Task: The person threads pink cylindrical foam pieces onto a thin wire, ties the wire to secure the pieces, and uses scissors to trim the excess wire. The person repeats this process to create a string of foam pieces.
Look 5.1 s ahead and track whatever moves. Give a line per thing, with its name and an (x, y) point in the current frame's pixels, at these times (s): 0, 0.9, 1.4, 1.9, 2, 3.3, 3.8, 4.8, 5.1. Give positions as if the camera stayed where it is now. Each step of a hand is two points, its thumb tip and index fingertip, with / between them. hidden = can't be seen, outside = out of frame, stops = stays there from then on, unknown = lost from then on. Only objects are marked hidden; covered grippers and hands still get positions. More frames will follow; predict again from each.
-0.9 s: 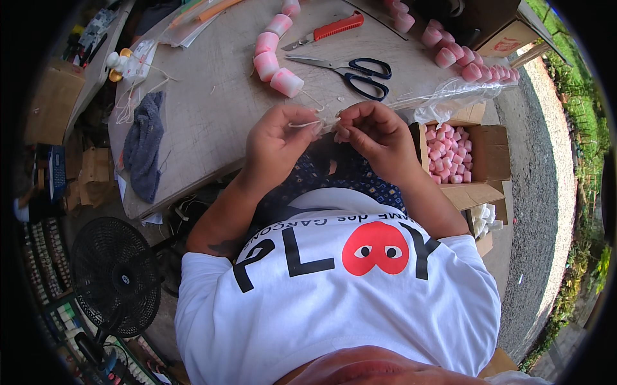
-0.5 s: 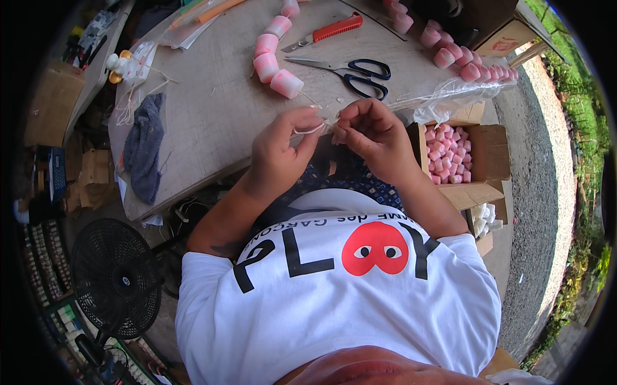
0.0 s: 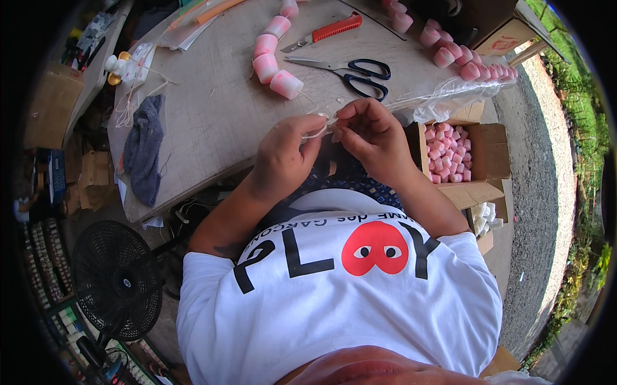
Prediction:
left hand: (319, 132)/(319, 117) (312, 123)/(320, 112) (273, 129)/(278, 120) (295, 128)/(305, 112) (309, 136)/(318, 120) (277, 117)/(271, 94) (307, 115)/(300, 89) (309, 118)/(307, 99) (309, 118)/(307, 98)
right hand: (337, 133)/(341, 116) (346, 121)/(341, 111) (319, 76)/(315, 69) (320, 122)/(321, 104) (324, 129)/(327, 111) (303, 31)/(302, 31) (333, 119)/(344, 107) (328, 122)/(340, 108) (327, 122)/(328, 106)

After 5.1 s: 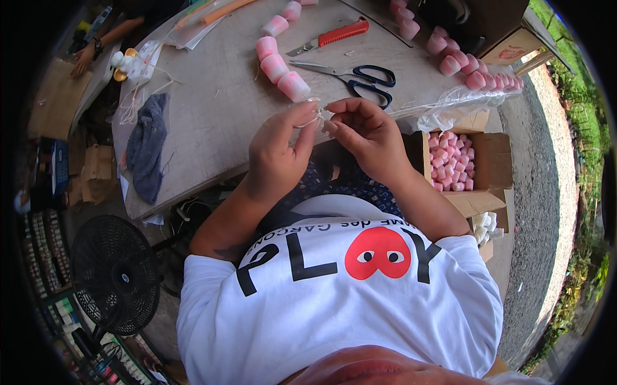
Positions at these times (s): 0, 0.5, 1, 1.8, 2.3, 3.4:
left hand: (312, 123)/(311, 104) (306, 120)/(306, 100) (312, 127)/(304, 93) (318, 125)/(311, 96) (318, 126)/(308, 96) (318, 125)/(323, 121)
right hand: (330, 128)/(332, 112) (342, 113)/(336, 107) (329, 126)/(326, 116) (334, 123)/(338, 114) (333, 127)/(334, 116) (337, 123)/(337, 114)

